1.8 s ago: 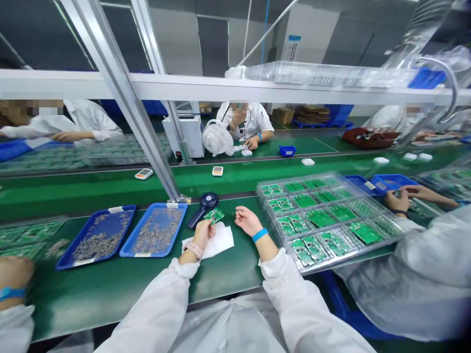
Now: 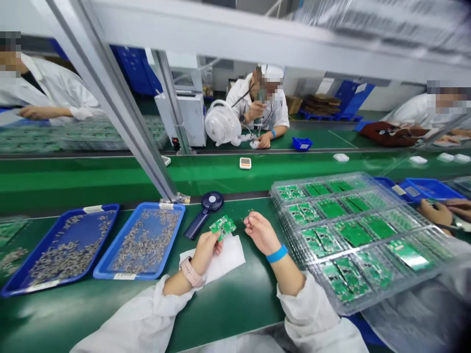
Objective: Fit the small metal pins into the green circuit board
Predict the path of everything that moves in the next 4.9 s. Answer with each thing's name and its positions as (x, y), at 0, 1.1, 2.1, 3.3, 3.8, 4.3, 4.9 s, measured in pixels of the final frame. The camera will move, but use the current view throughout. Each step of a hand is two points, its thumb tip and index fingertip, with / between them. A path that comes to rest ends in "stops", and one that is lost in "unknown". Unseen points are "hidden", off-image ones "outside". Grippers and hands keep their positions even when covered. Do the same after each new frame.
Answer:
green circuit board: (222, 227) (224, 230) (225, 229) (224, 230) (224, 232) (283, 266) (381, 263)
small metal pin: (244, 220) (235, 230) (238, 226) (235, 231) hidden hidden hidden
left hand: (221, 231)/(220, 246) (222, 234)/(221, 247) (221, 234)/(220, 247) (221, 234)/(220, 247) (222, 236)/(219, 249) (223, 230)/(229, 250) (225, 231)/(228, 249)
right hand: (249, 219)/(251, 219) (238, 231)/(237, 232) (240, 228)/(238, 227) (240, 232)/(234, 234) (237, 235)/(233, 238) (308, 281)/(299, 284) (388, 262)/(388, 262)

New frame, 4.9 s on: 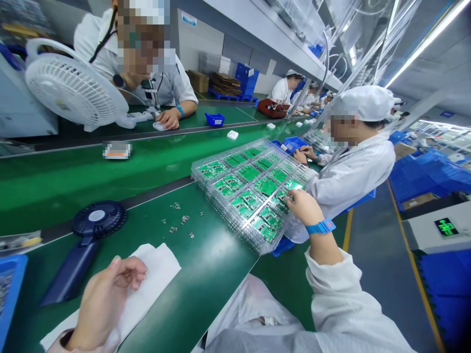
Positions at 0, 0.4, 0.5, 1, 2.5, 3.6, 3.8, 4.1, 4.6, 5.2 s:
green circuit board: (266, 185) (267, 186) (265, 187) (136, 246) (137, 259) (144, 259) stops
left hand: (126, 253)/(144, 271) (127, 255)/(143, 272) (127, 255)/(143, 271) (102, 259)/(134, 277) (129, 254)/(143, 270) (135, 255)/(144, 270) stops
right hand: (286, 196)/(286, 196) (267, 187)/(272, 186) (270, 184)/(273, 184) (143, 261)/(149, 265) (169, 221)/(164, 216) (181, 203)/(175, 205) (185, 202)/(178, 204) (197, 208)/(190, 218) (195, 208)/(187, 210) (202, 212)/(187, 217)

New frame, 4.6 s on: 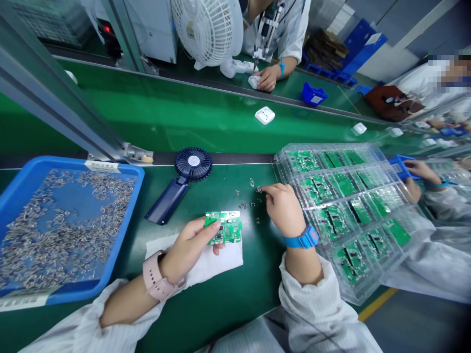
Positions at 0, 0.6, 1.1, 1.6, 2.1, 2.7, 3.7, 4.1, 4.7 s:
green circuit board: (223, 227) (222, 227) (222, 227) (223, 228) (223, 227) (223, 227) (221, 225) (210, 216) (208, 215)
small metal pin: hidden hidden (268, 254) (268, 254) (249, 297) (256, 284) (252, 270) (228, 214) (226, 218)
left hand: (222, 222)/(223, 238) (220, 222)/(221, 240) (219, 221)/(220, 238) (221, 222)/(221, 237) (221, 222)/(221, 237) (222, 221)/(221, 236) (219, 220)/(219, 233) (208, 212)/(210, 225) (207, 211)/(209, 230)
right hand: (271, 195)/(260, 192) (277, 204)/(258, 199) (289, 254)/(278, 249) (276, 263)/(264, 264) (266, 293)/(251, 297) (259, 286)/(259, 281) (258, 267)/(254, 271) (232, 213)/(228, 217) (230, 218)/(226, 222)

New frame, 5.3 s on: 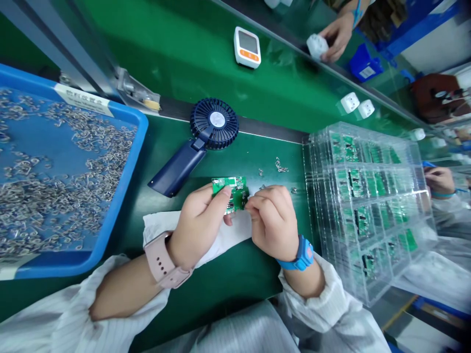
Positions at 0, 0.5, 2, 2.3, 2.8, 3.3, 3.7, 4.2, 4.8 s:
right hand: (256, 206)/(246, 209) (263, 201)/(261, 200) (284, 188)/(281, 189) (284, 187)/(281, 188) (294, 189)/(289, 190) (296, 192)/(290, 193) (308, 195)/(307, 187) (281, 211)/(280, 212) (293, 209)/(289, 210)

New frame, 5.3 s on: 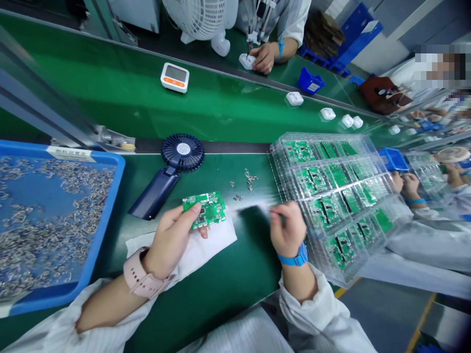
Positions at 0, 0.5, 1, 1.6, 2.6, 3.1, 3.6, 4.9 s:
small metal pin: hidden hidden hidden hidden (241, 157) (229, 190) (227, 213) (226, 213)
right hand: (270, 211)/(268, 210) (295, 209)/(292, 202) (250, 201)/(248, 200) (259, 197)/(256, 189) (244, 157)/(242, 157) (237, 196)/(231, 186) (233, 213)/(227, 214) (234, 216)/(227, 219)

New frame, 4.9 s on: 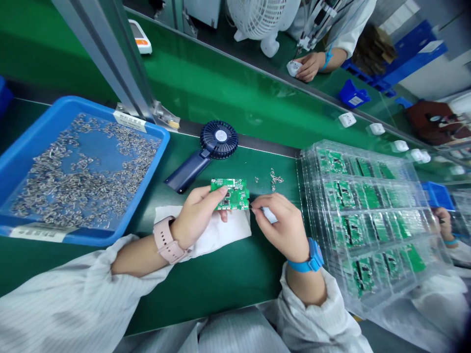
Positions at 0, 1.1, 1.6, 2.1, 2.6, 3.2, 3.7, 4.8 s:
green circuit board: (230, 194) (229, 197) (231, 201) (324, 219) (394, 233) hidden hidden hidden
green circuit board: hidden hidden hidden hidden hidden hidden (448, 233) (247, 212)
left hand: (230, 187)/(230, 201) (230, 189)/(229, 207) (235, 194)/(230, 212) (233, 187)/(240, 211) (231, 185)/(240, 208) (231, 186)/(239, 208) (239, 197)/(240, 213) (231, 203)/(221, 229)
right hand: (257, 209)/(251, 210) (250, 209)/(246, 215) (247, 218)/(242, 219) (439, 299)/(429, 295) (398, 243)/(391, 242) (386, 227)/(386, 231) (470, 252)/(449, 249) (266, 195)/(256, 186)

